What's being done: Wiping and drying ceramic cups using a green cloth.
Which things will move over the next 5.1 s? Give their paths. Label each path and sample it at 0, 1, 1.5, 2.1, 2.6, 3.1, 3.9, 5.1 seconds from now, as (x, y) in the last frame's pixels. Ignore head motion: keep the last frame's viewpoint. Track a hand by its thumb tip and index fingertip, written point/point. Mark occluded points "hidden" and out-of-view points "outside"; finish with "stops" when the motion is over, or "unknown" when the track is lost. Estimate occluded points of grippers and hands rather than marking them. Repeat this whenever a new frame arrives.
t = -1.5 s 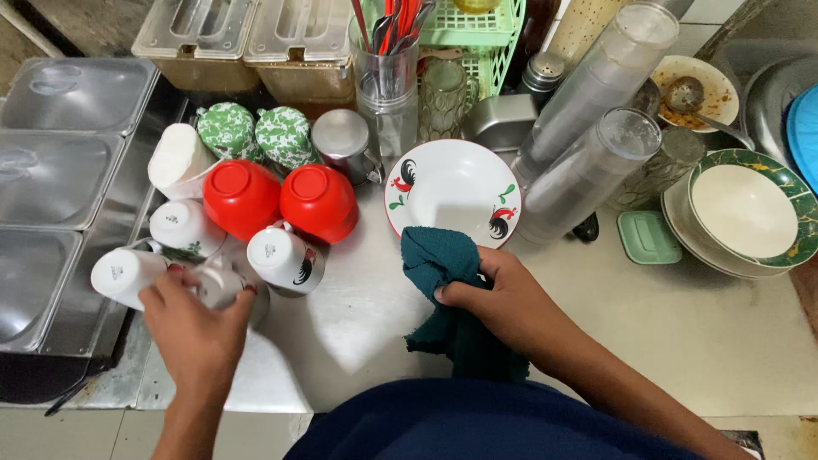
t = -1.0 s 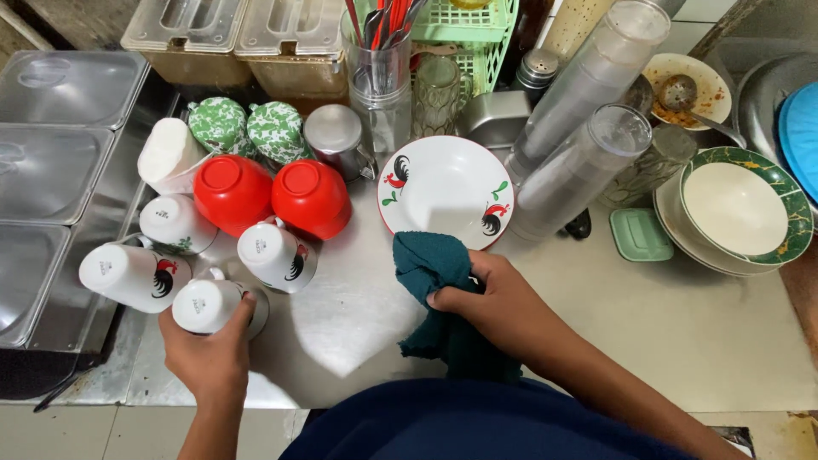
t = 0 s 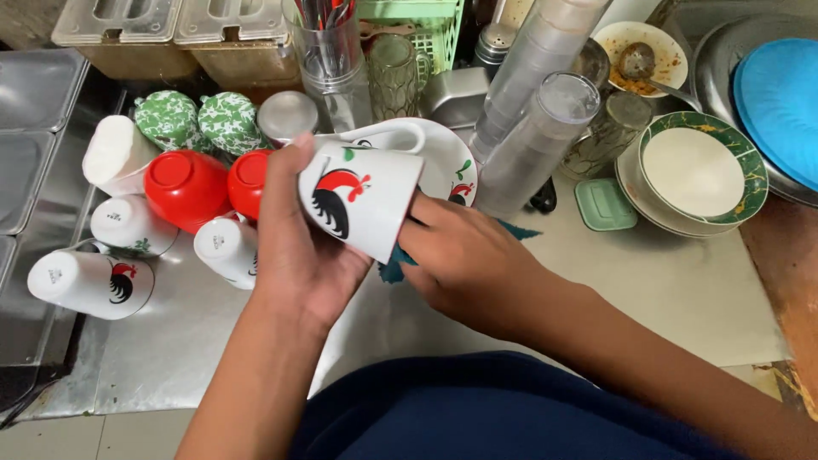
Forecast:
white ceramic mug with rooster print: (360, 198) (325, 201) (354, 198) (407, 179) (391, 200) (384, 182) (384, 207) (371, 165)
dark green cloth: (399, 263) (353, 277) (358, 307) (417, 272) (523, 200) (415, 280) (509, 196) (394, 253)
left hand: (302, 141)/(346, 144) (268, 121)/(331, 129) (305, 165)/(345, 162) (391, 133)/(413, 138) (357, 134)/(383, 137) (316, 121)/(375, 128) (359, 140)/(384, 154) (323, 102)/(360, 111)
right hand: (409, 263)/(381, 231) (346, 264)/(325, 232) (354, 209)/(335, 184) (403, 193)/(384, 173) (406, 276)/(385, 246) (388, 247)/(363, 197) (396, 271)/(374, 243) (369, 226)/(356, 196)

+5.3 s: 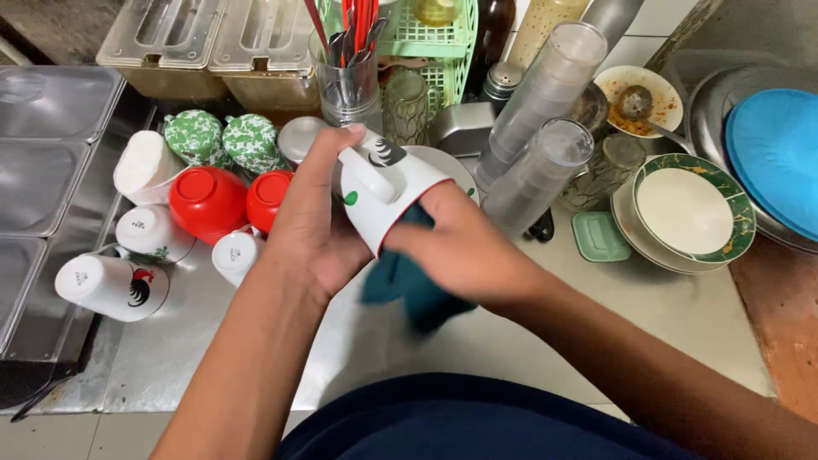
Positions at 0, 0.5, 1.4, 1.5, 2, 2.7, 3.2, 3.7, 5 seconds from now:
white ceramic mug with rooster print: (390, 189) (405, 174) (401, 245) (402, 251) (397, 242) (386, 245) (392, 250) (388, 244) (404, 228)
dark green cloth: (412, 281) (415, 252) (415, 285) (416, 292) (418, 302) (415, 316) (434, 320) (513, 250) (415, 314)
left hand: (355, 128)/(376, 139) (374, 146)/(392, 162) (391, 205)/(408, 217) (393, 218)/(407, 224) (375, 209)/(401, 210) (343, 199)/(393, 197) (362, 233)/(384, 231) (360, 216)/(382, 213) (374, 185)/(404, 190)
right hand: (382, 230)/(364, 185) (400, 231)/(388, 197) (405, 293)/(394, 268) (405, 301)/(392, 276) (403, 281)/(392, 255) (387, 277)/(371, 257) (399, 282)/(385, 253) (406, 291)/(396, 277) (399, 254)/(389, 234)

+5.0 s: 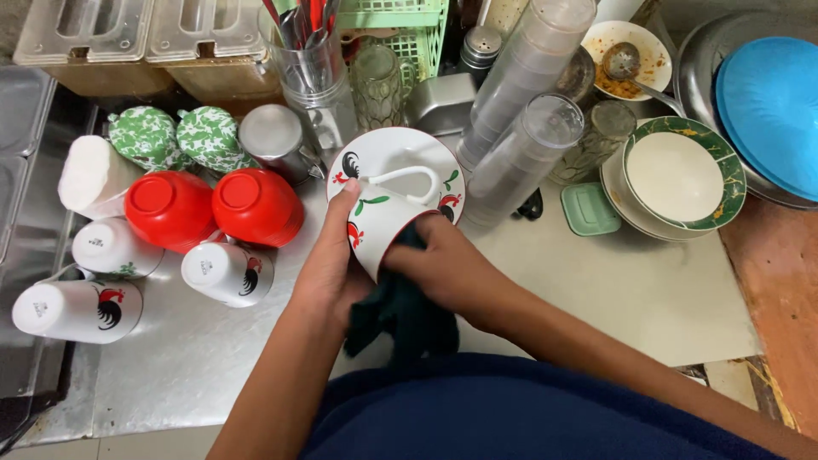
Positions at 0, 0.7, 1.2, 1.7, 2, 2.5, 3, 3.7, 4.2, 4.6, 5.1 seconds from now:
white ceramic mug with rooster print: (386, 224) (381, 225) (383, 232) (393, 230) (401, 225) (386, 222) (394, 239) (403, 235) (397, 233) (388, 228) (399, 231)
dark green cloth: (403, 317) (403, 316) (399, 277) (408, 276) (410, 274) (402, 272) (413, 284) (420, 278) (417, 281) (400, 332) (412, 275)
left hand: (349, 181)/(385, 181) (338, 187)/(377, 173) (339, 183)/(365, 185) (338, 187)/(377, 182) (367, 178)/(390, 193) (338, 169)/(382, 173) (353, 182)/(384, 181) (378, 205)/(394, 197) (349, 175)/(394, 179) (351, 182)/(378, 178) (382, 189)/(397, 187)
right hand: (381, 256)/(370, 232) (380, 255)/(365, 236) (372, 280)/(357, 241) (391, 281)/(373, 247) (392, 277)/(367, 253) (382, 274)/(371, 241) (397, 293)/(378, 260) (405, 283)/(389, 240) (402, 287)/(387, 258) (386, 252)/(363, 221) (398, 279)/(382, 243)

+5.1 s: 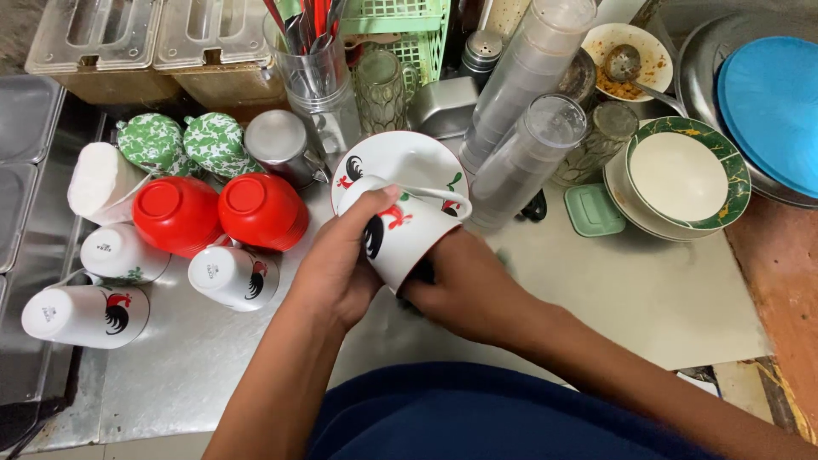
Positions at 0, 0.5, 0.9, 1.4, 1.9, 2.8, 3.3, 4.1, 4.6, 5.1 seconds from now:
white ceramic mug with rooster print: (404, 234) (402, 215) (398, 215) (402, 229) (394, 228) (392, 221) (372, 238) (394, 216) (390, 229) (397, 218)
dark green cloth: (418, 277) (423, 293) (414, 323) (418, 279) (410, 331) (424, 307) (399, 346) (407, 329) (416, 276) (415, 310)
left hand: (387, 192)/(402, 190) (337, 166)/(396, 168) (351, 188)/(386, 169) (350, 162)/(389, 172) (349, 173)/(386, 170) (337, 181)/(382, 170) (322, 189)/(365, 182) (364, 180)/(381, 183) (365, 176)/(387, 169) (352, 176)/(377, 164)
right hand: (403, 281)/(388, 245) (398, 272)/(380, 236) (400, 245)/(382, 203) (408, 282)/(392, 257) (400, 249)/(378, 224) (386, 275)/(374, 233) (386, 267)/(360, 226) (408, 233)/(380, 208) (387, 286)/(369, 249) (386, 273)/(374, 220)

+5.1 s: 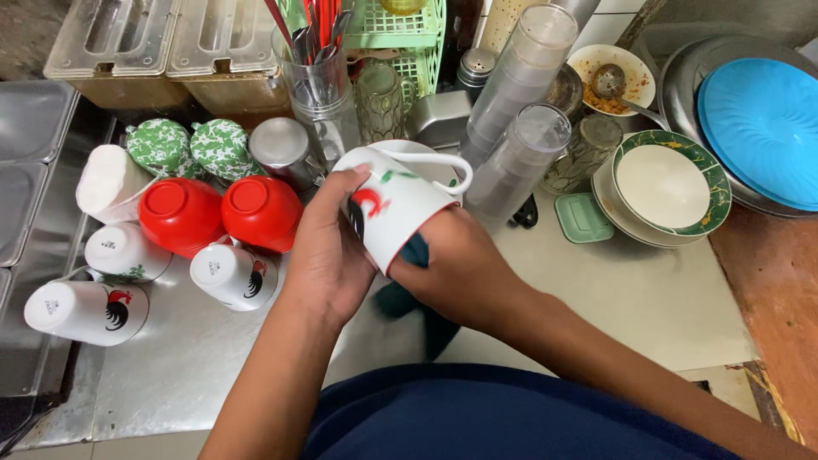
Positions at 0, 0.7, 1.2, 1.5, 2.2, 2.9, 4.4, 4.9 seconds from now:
white ceramic mug with rooster print: (396, 208) (387, 212) (398, 204) (395, 224) (407, 229) (399, 223) (400, 218) (398, 204)
dark green cloth: (413, 294) (413, 291) (410, 321) (413, 271) (420, 321) (410, 318) (416, 280) (412, 305)
left hand: (356, 166)/(379, 158) (341, 156)/(373, 160) (356, 171)/(385, 165) (366, 182)/(387, 178) (376, 194)/(396, 184) (378, 184)/(393, 169) (349, 175)/(386, 176) (354, 171)/(391, 169)
right hand: (385, 259)/(375, 209) (384, 264)/(375, 218) (408, 223)/(385, 203) (408, 287)/(393, 248) (393, 277)/(385, 235) (417, 237)/(390, 225) (396, 271)/(382, 234) (409, 227)/(387, 202)

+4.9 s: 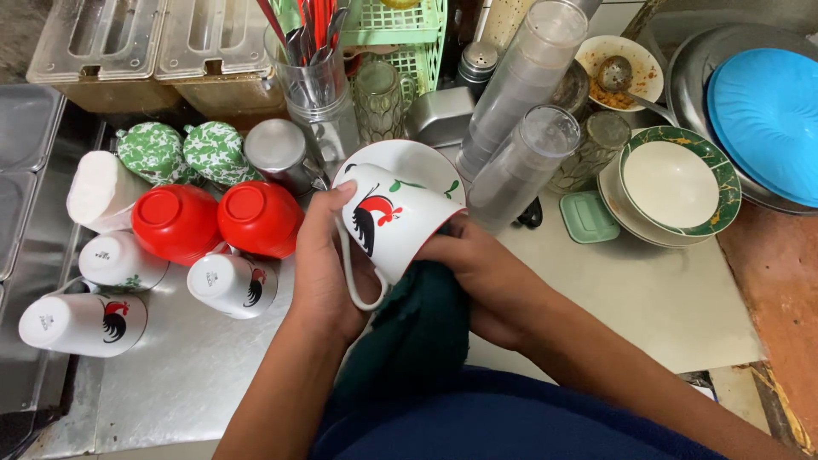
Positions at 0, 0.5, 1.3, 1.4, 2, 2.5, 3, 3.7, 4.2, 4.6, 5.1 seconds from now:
white ceramic mug with rooster print: (394, 220) (402, 239) (397, 254) (401, 250) (405, 233) (400, 238) (407, 259) (403, 261) (398, 251) (400, 257) (402, 268)
dark green cloth: (412, 326) (519, 258) (418, 302) (424, 297) (426, 291) (416, 331) (528, 276) (425, 321) (419, 347) (426, 306) (433, 358)
left hand: (347, 189)/(386, 182) (378, 193)/(396, 202) (349, 201)/(385, 197) (357, 200)/(388, 199) (343, 188)/(392, 194) (358, 219)/(380, 213) (375, 214)/(395, 232) (372, 223)/(406, 221) (363, 226)/(384, 208) (343, 200)/(386, 196) (355, 222)/(389, 213)
right hand: (406, 246)/(382, 217) (406, 300)/(394, 277) (402, 313)/(380, 285) (411, 307)/(391, 281) (405, 287)/(391, 240) (408, 268)/(390, 240) (417, 313)/(412, 291) (407, 316)/(391, 277) (415, 273)/(394, 237) (407, 316)/(388, 281) (409, 305)/(391, 266)

